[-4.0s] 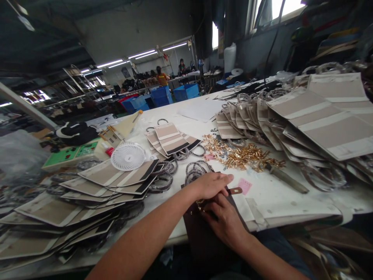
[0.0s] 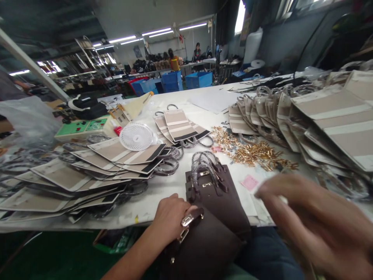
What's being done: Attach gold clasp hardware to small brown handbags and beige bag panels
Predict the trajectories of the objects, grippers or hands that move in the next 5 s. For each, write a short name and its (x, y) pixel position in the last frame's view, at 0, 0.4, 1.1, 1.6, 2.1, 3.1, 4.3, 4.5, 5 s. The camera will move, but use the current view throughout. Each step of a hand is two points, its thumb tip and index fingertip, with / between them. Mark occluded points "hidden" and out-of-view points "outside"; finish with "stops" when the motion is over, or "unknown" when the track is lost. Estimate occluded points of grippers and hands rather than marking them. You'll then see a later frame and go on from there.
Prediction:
small dark brown handbag: (204, 247) (204, 251) (194, 258) (207, 239) stops
small dark brown handbag: (219, 198) (219, 198) (219, 198) (216, 202) (217, 203) (217, 210) (221, 198) (221, 197) (224, 200)
small gold clasp piece: hidden hidden (238, 177) (196, 195) (201, 191) (204, 195) hidden hidden hidden
left hand: (195, 207)/(187, 218) (198, 210)/(188, 217) (197, 202)/(196, 198) (189, 202)/(188, 200) (191, 196)/(191, 195) (199, 196)/(197, 197) (196, 191)/(197, 185) (201, 193)/(204, 183) (224, 184)/(225, 175)
right hand: (251, 174)/(249, 169) (250, 165)/(252, 166) (236, 179)/(235, 177) (199, 198)/(196, 194) (203, 195)/(201, 190) (207, 198)/(203, 195) (251, 168)/(250, 165) (251, 164)/(249, 163) (253, 171)/(251, 168)

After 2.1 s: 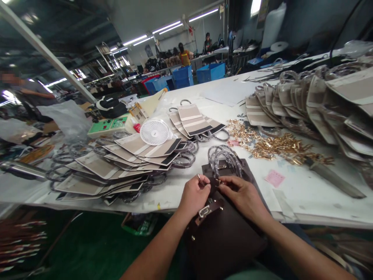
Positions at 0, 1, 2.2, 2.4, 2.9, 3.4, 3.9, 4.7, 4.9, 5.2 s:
small dark brown handbag: (236, 194) (237, 200) (240, 189) (240, 188) (242, 192) (242, 192) (241, 193) (243, 200) (246, 201) (247, 203)
small gold clasp piece: hidden hidden hidden hidden (270, 162) (270, 167) (270, 175) hidden hidden hidden
left hand: (209, 187)/(209, 185) (218, 186)/(215, 188) (213, 182)/(214, 176) (219, 185)/(222, 174) (242, 176)/(243, 167) (247, 174)/(244, 170) (247, 174)/(245, 169) (267, 171)/(264, 162) (267, 167)/(263, 162) (247, 189)/(244, 175)
right hand: (222, 186)/(219, 181) (225, 189)/(221, 186) (272, 160)/(271, 158) (272, 157)/(270, 156) (274, 164)/(272, 161) (272, 169)/(269, 168) (275, 177)/(277, 177) (247, 184)/(247, 186) (257, 177)/(257, 181) (261, 177)/(259, 173)

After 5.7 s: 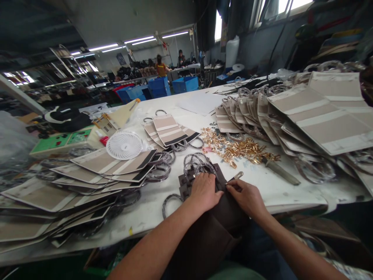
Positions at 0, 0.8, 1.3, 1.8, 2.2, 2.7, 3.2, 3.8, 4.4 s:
small dark brown handbag: (223, 210) (224, 211) (224, 212) (225, 211) (225, 212) (225, 210) (225, 211) (226, 253) (189, 253)
left hand: (222, 193)/(215, 182) (222, 185)/(218, 180) (222, 186)/(219, 183) (220, 186)/(218, 184) (220, 187)/(218, 186) (221, 186)/(219, 185) (218, 185)/(218, 184) (239, 227)/(240, 233) (179, 206)/(171, 224)
right hand: (229, 186)/(227, 187) (233, 190)/(230, 186) (232, 189)/(229, 184) (230, 187)/(226, 185) (231, 190)/(226, 188) (230, 188)/(230, 173) (233, 183)/(230, 176) (263, 212)/(259, 208) (258, 221)/(253, 216)

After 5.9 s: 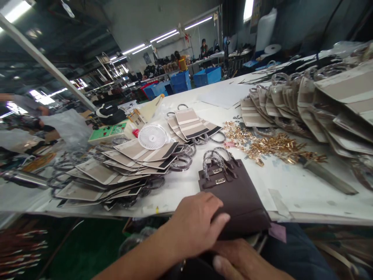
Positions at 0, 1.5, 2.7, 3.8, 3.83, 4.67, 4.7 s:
small dark brown handbag: (192, 266) (215, 237) stops
small dark brown handbag: (236, 198) (230, 202) (224, 214) (220, 220) stops
small gold clasp piece: hidden (255, 170) (214, 190) (207, 192) stops
left hand: (221, 215)/(221, 208) (213, 196)/(209, 190) (199, 190)/(199, 183) (199, 193)/(200, 183) stops
right hand: (214, 268)/(197, 262) (256, 173)/(255, 174) (214, 193)/(212, 188) (207, 195)/(206, 190) (207, 195)/(206, 190) (208, 195)/(207, 195) (208, 195)/(207, 195)

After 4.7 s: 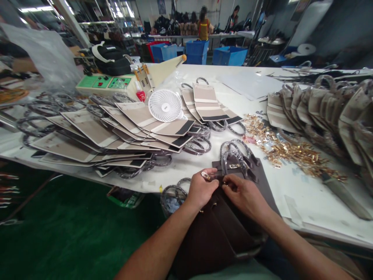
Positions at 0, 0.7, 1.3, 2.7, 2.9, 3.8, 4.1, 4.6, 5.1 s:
small dark brown handbag: (238, 215) (242, 213) (252, 196) (245, 197) (248, 198) (253, 200) (254, 200) (254, 200) (257, 202)
small gold clasp piece: hidden hidden (275, 159) hidden (261, 172) (272, 180) (274, 179) (270, 179) hidden
left hand: (217, 183)/(218, 170) (219, 181)/(219, 171) (231, 174)/(231, 157) (266, 156)/(261, 164) (253, 176)/(249, 170) (255, 181)/(254, 171) (256, 181)/(255, 173) (261, 181)/(261, 176) (262, 177)/(262, 175)
right hand: (226, 186)/(224, 185) (226, 184)/(227, 187) (276, 161)/(273, 162) (254, 177)/(251, 178) (262, 173)/(259, 173) (276, 182)/(271, 183) (279, 182)/(273, 183) (275, 182)/(267, 180) (275, 183)/(264, 176)

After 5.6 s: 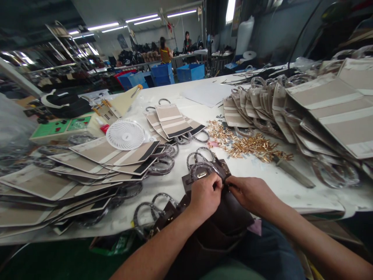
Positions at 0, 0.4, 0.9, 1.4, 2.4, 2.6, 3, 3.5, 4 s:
small dark brown handbag: (226, 208) (225, 210) (211, 229) (221, 231) stops
small dark brown handbag: hidden hidden (219, 184) (214, 184) (213, 193) (208, 195) (205, 192) (208, 193) (210, 197)
small gold clasp piece: hidden hidden hidden hidden (188, 189) (182, 187) (183, 175) hidden hidden
left hand: (217, 187)/(221, 189) (216, 186)/(221, 189) (195, 182)/(192, 187) (198, 191)/(189, 175) (186, 177)/(181, 172) (186, 177)/(183, 173) (193, 184)/(190, 178) (187, 185)/(185, 174) (185, 186)/(184, 175)
right hand: (233, 188)/(226, 186) (230, 187)/(225, 177) (229, 226)/(227, 216) (240, 178)/(232, 185) (190, 194)/(196, 195) (183, 192)/(179, 183) (182, 174)/(183, 164) (187, 179)/(188, 177) (194, 185)/(190, 184)

